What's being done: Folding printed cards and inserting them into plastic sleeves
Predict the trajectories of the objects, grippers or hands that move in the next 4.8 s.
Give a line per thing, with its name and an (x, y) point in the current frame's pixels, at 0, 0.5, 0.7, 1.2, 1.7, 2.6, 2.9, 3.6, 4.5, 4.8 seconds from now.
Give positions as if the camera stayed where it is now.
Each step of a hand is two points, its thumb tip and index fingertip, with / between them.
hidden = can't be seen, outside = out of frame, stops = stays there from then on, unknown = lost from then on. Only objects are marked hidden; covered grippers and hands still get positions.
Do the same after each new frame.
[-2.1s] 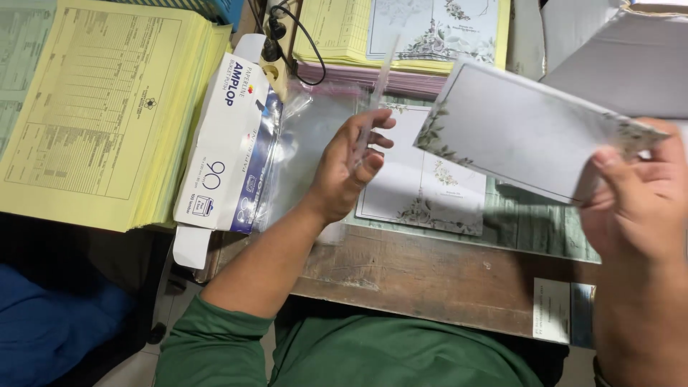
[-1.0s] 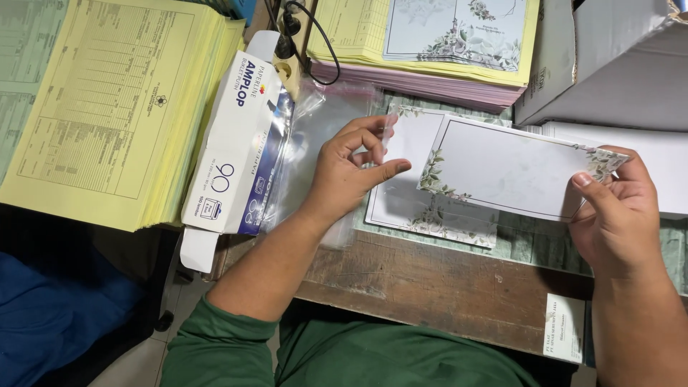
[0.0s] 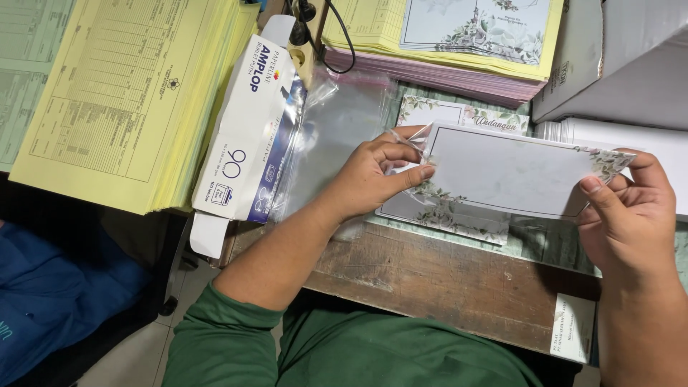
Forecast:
floral invitation card: (520, 174) (512, 172) (507, 167) (308, 55) (313, 53) (338, 64) (339, 63) (347, 63) (415, 122) (418, 135)
clear plastic sleeve: (511, 172) (510, 171) (507, 169) (514, 109) (370, 153) (337, 157) (336, 157) (343, 150) (323, 149) (323, 149)
left hand: (429, 173)/(423, 174) (426, 171)/(419, 175) (420, 163)/(415, 167) (267, 107)/(260, 89) (261, 130)/(245, 106) (263, 128)/(249, 107) (261, 133)/(253, 114) (263, 125)/(261, 112) (351, 113)/(355, 117) (399, 155)/(398, 118)
right hand: (587, 182)/(613, 158) (590, 180)/(621, 159) (610, 171)/(635, 153) (585, 194)/(590, 175) (349, 210)/(337, 202) (336, 232)/(322, 220) (327, 233)/(321, 212) (338, 224)/(334, 200) (417, 203)/(428, 110) (435, 215)/(440, 117)

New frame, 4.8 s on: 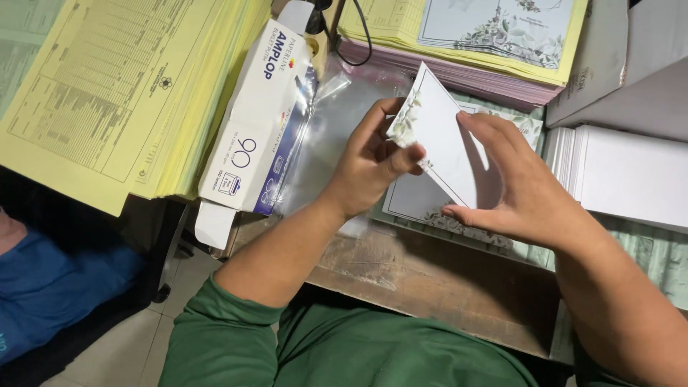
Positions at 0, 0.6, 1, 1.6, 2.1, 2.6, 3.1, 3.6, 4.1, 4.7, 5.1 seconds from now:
floral invitation card: (439, 134) (458, 113) (401, 130) (450, 145) (465, 165) (467, 167) (470, 168) (465, 167) stops
left hand: (421, 154)/(419, 116) (404, 131)/(368, 74) (420, 141)/(420, 90) (398, 92)/(438, 98) (388, 130)/(377, 72) (433, 161)/(449, 138) (443, 197)/(459, 179) (437, 239)/(457, 178) (437, 233)/(453, 196) stops
right hand: (449, 217)/(461, 117) (530, 157)/(493, 106) (463, 234)/(435, 142) (447, 218)/(422, 172) (451, 222)/(439, 180) (453, 233)/(437, 187) (440, 236)/(440, 194) (471, 179)/(460, 174) (479, 132)/(477, 99) (475, 126)/(477, 102) (471, 126)/(477, 106)

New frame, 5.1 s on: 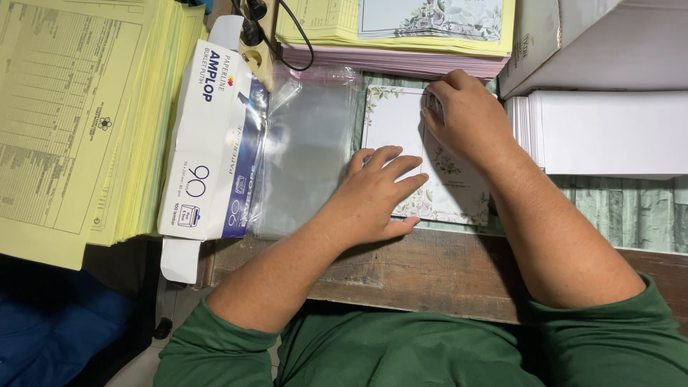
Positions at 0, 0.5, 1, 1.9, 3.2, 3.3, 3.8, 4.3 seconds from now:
floral invitation card: (425, 154) (427, 151) (427, 154) (430, 160) (434, 167) stops
stack of floral invitation cards: (425, 156) (427, 153) (427, 156) (431, 161) (434, 169) stops
left hand: (414, 221)/(422, 181) (416, 221)/(424, 179) (417, 222)/(425, 180) (415, 225)/(424, 184) (410, 235)/(430, 191) (410, 235)/(429, 192) (415, 237)/(431, 191) (416, 236)/(429, 190)
right hand: (428, 111)/(430, 90) (427, 104)/(435, 87) (418, 111)/(429, 89) (417, 111)/(433, 92) (414, 111)/(432, 98) (414, 112)/(431, 98) (442, 125)/(436, 96) (519, 236)/(514, 189)

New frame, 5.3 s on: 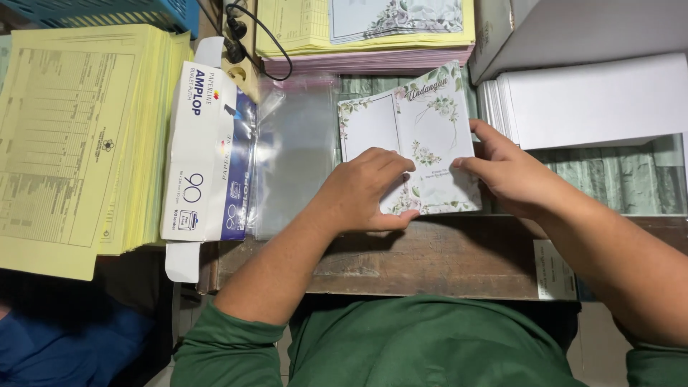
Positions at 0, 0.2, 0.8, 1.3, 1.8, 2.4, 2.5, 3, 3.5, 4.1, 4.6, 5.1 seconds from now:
floral invitation card: (409, 145) (411, 136) (439, 129) (444, 122) (449, 121) (456, 123) (455, 122) (451, 130) (415, 128) (419, 141) (406, 147) (406, 147)
stack of floral invitation cards: (409, 146) (410, 137) (438, 124) (443, 116) (448, 117) (455, 120) (454, 119) (450, 126) (415, 129) (418, 142) (408, 149) (408, 149)
left hand: (413, 215)/(411, 170) (389, 160)/(376, 129) (371, 148)/(358, 125) (387, 165)/(368, 123) (381, 162)/(374, 122) (372, 159)/(372, 128) (371, 158)/(372, 129) (362, 153)/(351, 127) (357, 141)/(328, 96) (379, 152)/(356, 112) (384, 156)/(356, 114) (385, 156)/(348, 110)
right hand: (452, 160)/(441, 128) (466, 155)/(463, 123) (473, 160)/(485, 121) (459, 173)/(474, 127) (460, 174)/(473, 128) (460, 173)/(484, 121) (460, 173)/(485, 121) (470, 165)/(497, 119) (463, 165)/(484, 97) (449, 180)/(462, 125) (437, 185)/(455, 130) (438, 185)/(460, 131)

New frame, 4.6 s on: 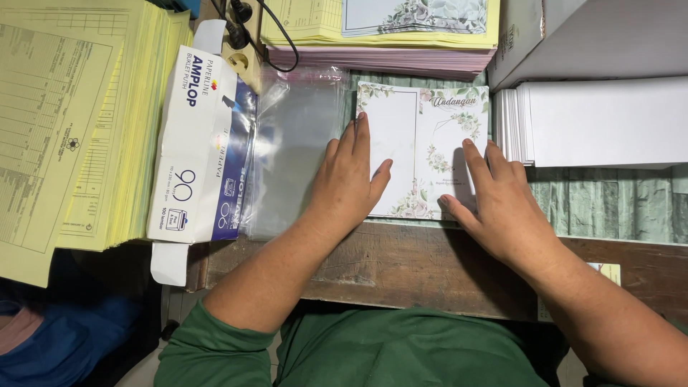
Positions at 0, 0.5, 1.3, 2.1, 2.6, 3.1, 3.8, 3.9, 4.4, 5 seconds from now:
floral invitation card: hidden hidden outside outside (677, 207) (574, 204) (509, 158) (510, 158) (509, 162) (472, 160)
clear plastic sleeve: hidden hidden outside outside (662, 197) (550, 198) (481, 155) (482, 155) (481, 159) (468, 157)
left hand: (390, 163)/(363, 117) (391, 164)/(355, 112) (401, 167)/(389, 113) (402, 175)/(407, 133) (405, 177)/(411, 138) (384, 187)/(395, 123) (373, 149)/(375, 111) (378, 153)/(370, 110) (387, 161)/(370, 159) (383, 154)/(377, 163)
right hand: (444, 200)/(467, 142) (444, 200)/(473, 143) outside outside unknown

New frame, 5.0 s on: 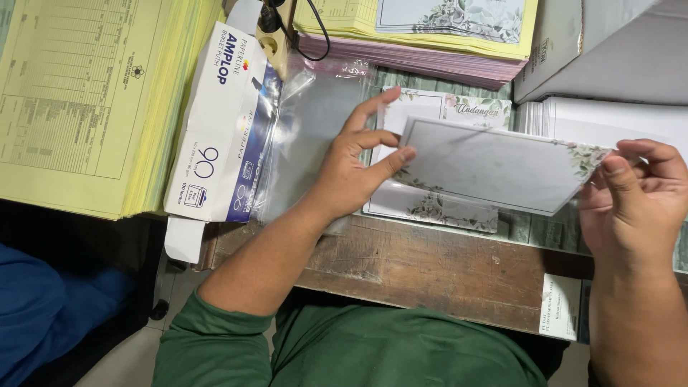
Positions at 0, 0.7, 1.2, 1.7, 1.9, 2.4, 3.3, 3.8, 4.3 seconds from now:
floral invitation card: (498, 167) (254, 58) (240, 63) (218, 69) (228, 69) (278, 62) (391, 107) (386, 119) (390, 99)
clear plastic sleeve: (495, 163) (417, 151) (322, 139) (319, 139) (320, 137) (331, 146) (295, 145) stops
left hand: (411, 151)/(404, 160) (234, 119)/(196, 105) (227, 138)/(177, 120) (201, 152)/(132, 150) (192, 148)/(145, 122) (228, 135)/(199, 105) (314, 140)/(325, 76) (381, 150)/(352, 80) (365, 128)/(317, 67)
right hand: (607, 156)/(628, 150) (370, 224)/(367, 208) (316, 212)/(311, 205) (311, 198)/(289, 193) (310, 210)/(292, 207) (310, 235)/(317, 195) (411, 190)/(424, 69) (397, 179)/(391, 97) (438, 140)/(417, 84)

